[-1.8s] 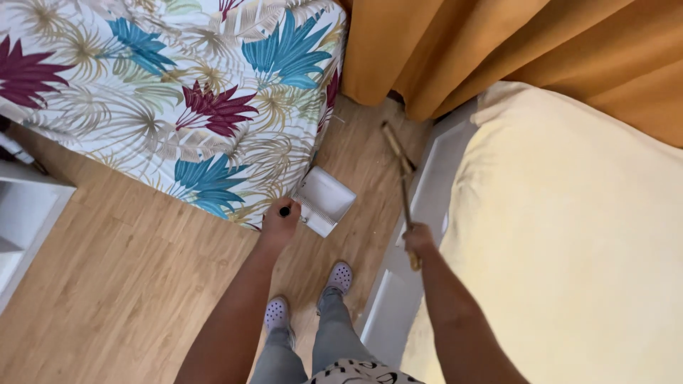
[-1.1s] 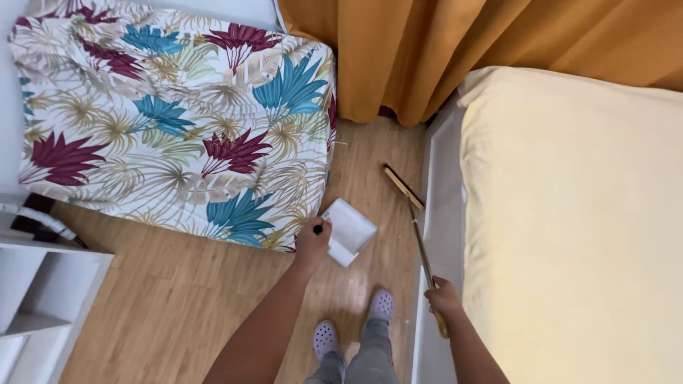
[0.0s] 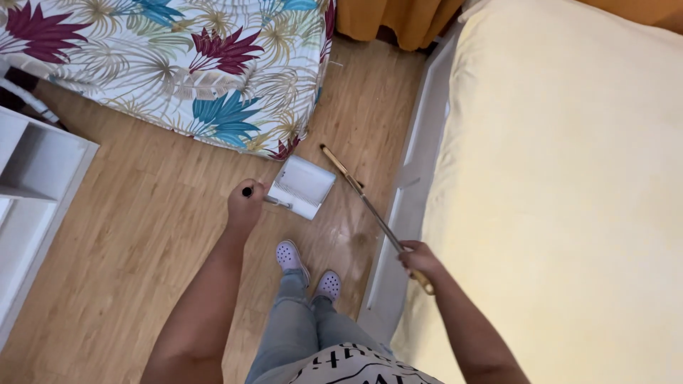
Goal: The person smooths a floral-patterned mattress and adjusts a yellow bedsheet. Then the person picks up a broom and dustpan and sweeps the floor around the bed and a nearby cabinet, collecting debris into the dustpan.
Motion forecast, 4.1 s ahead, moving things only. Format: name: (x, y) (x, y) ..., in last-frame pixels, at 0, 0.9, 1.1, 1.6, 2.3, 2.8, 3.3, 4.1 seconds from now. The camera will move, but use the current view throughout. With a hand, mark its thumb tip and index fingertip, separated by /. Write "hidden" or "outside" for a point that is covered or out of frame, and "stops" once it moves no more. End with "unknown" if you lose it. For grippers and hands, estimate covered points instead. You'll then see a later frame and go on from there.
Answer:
long-handled broom: (369, 206) (351, 206) (367, 195) (271, 247) (274, 258) (320, 247) (244, 252) (216, 259)
white long-handled dustpan: (301, 188) (264, 208) (243, 212) (218, 223) (201, 235) (191, 237) (166, 232) (141, 243)
left hand: (259, 184)/(263, 190) (198, 206)/(203, 214) (178, 210)/(180, 220) (168, 206)/(175, 210) (166, 221)/(172, 225) (134, 228)/(138, 236) (108, 228)/(116, 233) (94, 239)/(102, 242)
right hand: (397, 258)/(396, 245) (379, 261)/(380, 247) (372, 242)/(376, 231) (297, 309)/(301, 291) (275, 312)/(279, 296) (311, 300)/(324, 286) (266, 305)/(268, 289) (252, 313)/(254, 294)

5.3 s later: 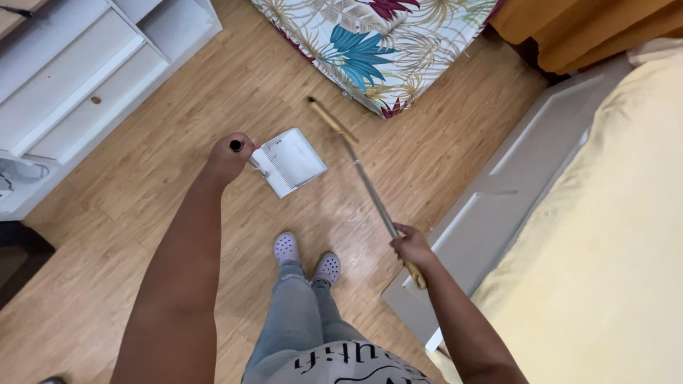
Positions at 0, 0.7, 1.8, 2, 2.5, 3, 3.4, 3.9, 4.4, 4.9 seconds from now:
long-handled broom: (364, 177) (330, 178) (237, 161) (286, 146) (248, 182) (309, 165) (259, 168) (292, 168) (262, 162) (300, 104)
white long-handled dustpan: (288, 162) (265, 149) (158, 140) (150, 139) (160, 143) (166, 143) (170, 141) (161, 139) (154, 144) (122, 81)
left hand: (252, 144)/(255, 149) (225, 140)/(227, 146) (100, 121)/(108, 129) (99, 121)/(108, 129) (116, 122)/(122, 131) (119, 127)/(123, 136) (119, 130)/(126, 139) (103, 129)/(114, 137) (86, 133)/(90, 145) (42, 80)/(49, 97)
right hand: (389, 243)/(390, 226) (363, 239)/(364, 224) (271, 222)/(279, 218) (304, 214)/(311, 216) (270, 252)/(274, 245) (309, 223)/(313, 226) (296, 235)/(298, 233) (302, 223)/(304, 228) (304, 228)/(308, 227) (308, 150)/(312, 155)

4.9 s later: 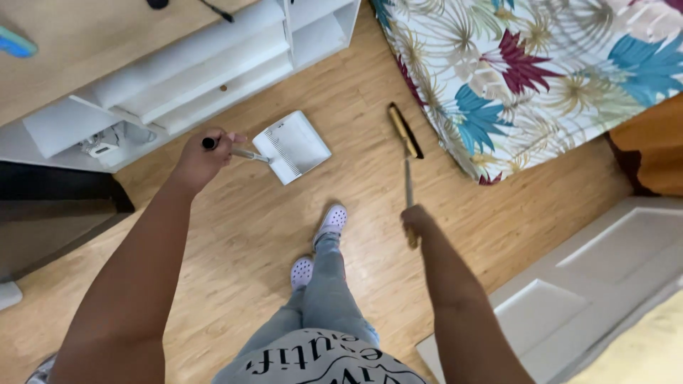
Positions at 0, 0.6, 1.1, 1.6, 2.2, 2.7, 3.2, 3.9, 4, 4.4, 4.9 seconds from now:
long-handled broom: (408, 173) (426, 118) (440, 50) (429, 15) (406, 4) (404, 47) (421, 73) (400, 82) (413, 75) (409, 82) (428, 85)
white long-handled dustpan: (290, 147) (333, 105) (378, 61) (415, 28) (420, 3) (409, 6) (397, 14) (379, 15) (380, 10) (371, 11) (365, 34)
left hand: (232, 136)/(232, 151) (278, 94)/(282, 101) (329, 48)/(328, 60) (366, 19)/(367, 29) (379, 9)/(382, 15) outside/(378, 10) outside/(369, 13) outside/(368, 6) outside/(366, 2) (357, 1)/(349, 12) (342, 20)/(340, 32)
right hand: (402, 217)/(405, 224) (448, 185)/(453, 184) (453, 101)/(454, 103) (437, 56)/(438, 58) (413, 33)/(414, 36) (407, 98)/(408, 100) (438, 125)/(435, 127) (412, 129)/(416, 137) (429, 120)/(435, 130) (414, 125)/(418, 136) (437, 131)/(444, 142)

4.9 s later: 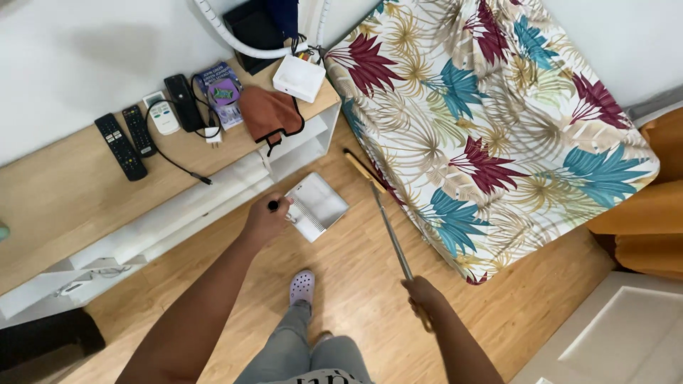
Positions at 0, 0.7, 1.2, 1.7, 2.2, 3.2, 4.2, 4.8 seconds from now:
long-handled broom: (388, 228) (415, 259) (393, 282) (375, 288) (396, 264) (328, 271) (363, 321) (433, 349)
white long-handled dustpan: (314, 207) (332, 236) (332, 247) (333, 253) (320, 243) (292, 243) (347, 279) (337, 278)
left hand: (289, 198)/(288, 205) (307, 218)/(307, 222) (306, 225)/(306, 231) (315, 225)/(317, 229) (305, 219)/(304, 225) (263, 214)/(261, 224) (339, 252)/(337, 256) (307, 245)/(307, 250)
right hand: (400, 280)/(407, 292) (416, 314)/(421, 325) (422, 356)/(426, 355) (395, 358)/(397, 357) (390, 323)/(394, 329) (332, 343)/(332, 348) outside (400, 374)/outside

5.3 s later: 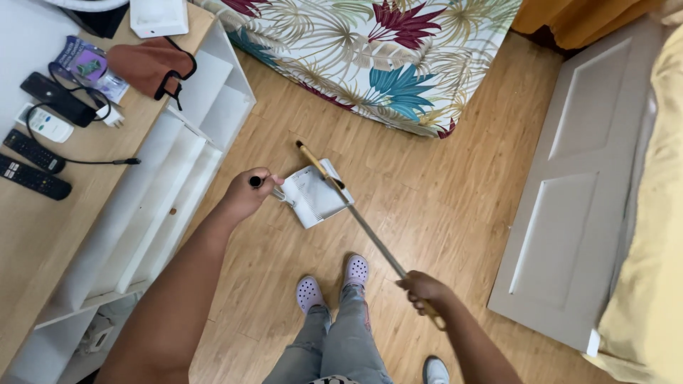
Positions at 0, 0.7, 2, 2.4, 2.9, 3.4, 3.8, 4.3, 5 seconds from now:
long-handled broom: (362, 222) (375, 223) (350, 248) (386, 201) (338, 258) (338, 177) (290, 247) (308, 217) (276, 278)
white long-handled dustpan: (314, 194) (293, 194) (281, 240) (276, 245) (267, 251) (246, 273) (193, 282) (187, 286) (190, 292)
left hand: (272, 180)/(274, 188) (246, 181)/(248, 187) (232, 246)/(236, 252) (222, 252)/(226, 259) (215, 252)/(219, 266) (159, 295)/(170, 303) (99, 315)/(115, 325) (115, 299)/(126, 309) (134, 296)/(143, 306)
right hand: (396, 282)/(402, 285) (383, 281)/(384, 286) (403, 294)/(409, 294) (409, 249)/(418, 254) (395, 302)/(401, 299) (365, 217)/(380, 223) (331, 295)/(339, 295) (354, 262)/(361, 262) (331, 327)/(337, 323)

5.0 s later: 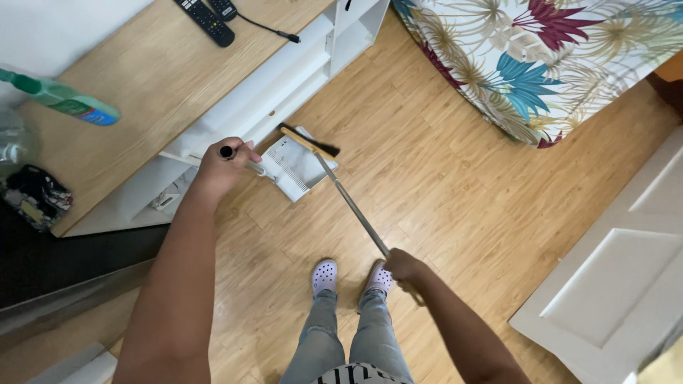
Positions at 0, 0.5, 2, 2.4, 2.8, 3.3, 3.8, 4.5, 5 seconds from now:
long-handled broom: (348, 198) (472, 174) (389, 253) (482, 303) (505, 360) (434, 339) (506, 374) (443, 332) (462, 374)
white long-handled dustpan: (296, 166) (324, 160) (365, 200) (391, 216) (438, 271) (441, 298) (429, 282) (404, 273) (414, 284)
left hand: (250, 145)/(252, 159) (279, 148)/(279, 163) (339, 178)/(336, 189) (352, 186)/(344, 198) (388, 231)/(382, 240) (404, 248)/(393, 255) (375, 225)/(366, 235) (385, 225)/(378, 234) (390, 244)/(379, 252)
right hand: (384, 263)/(388, 262) (468, 228)/(476, 238) (390, 332)/(390, 335) (464, 376)/(465, 378) outside outside outside outside outside

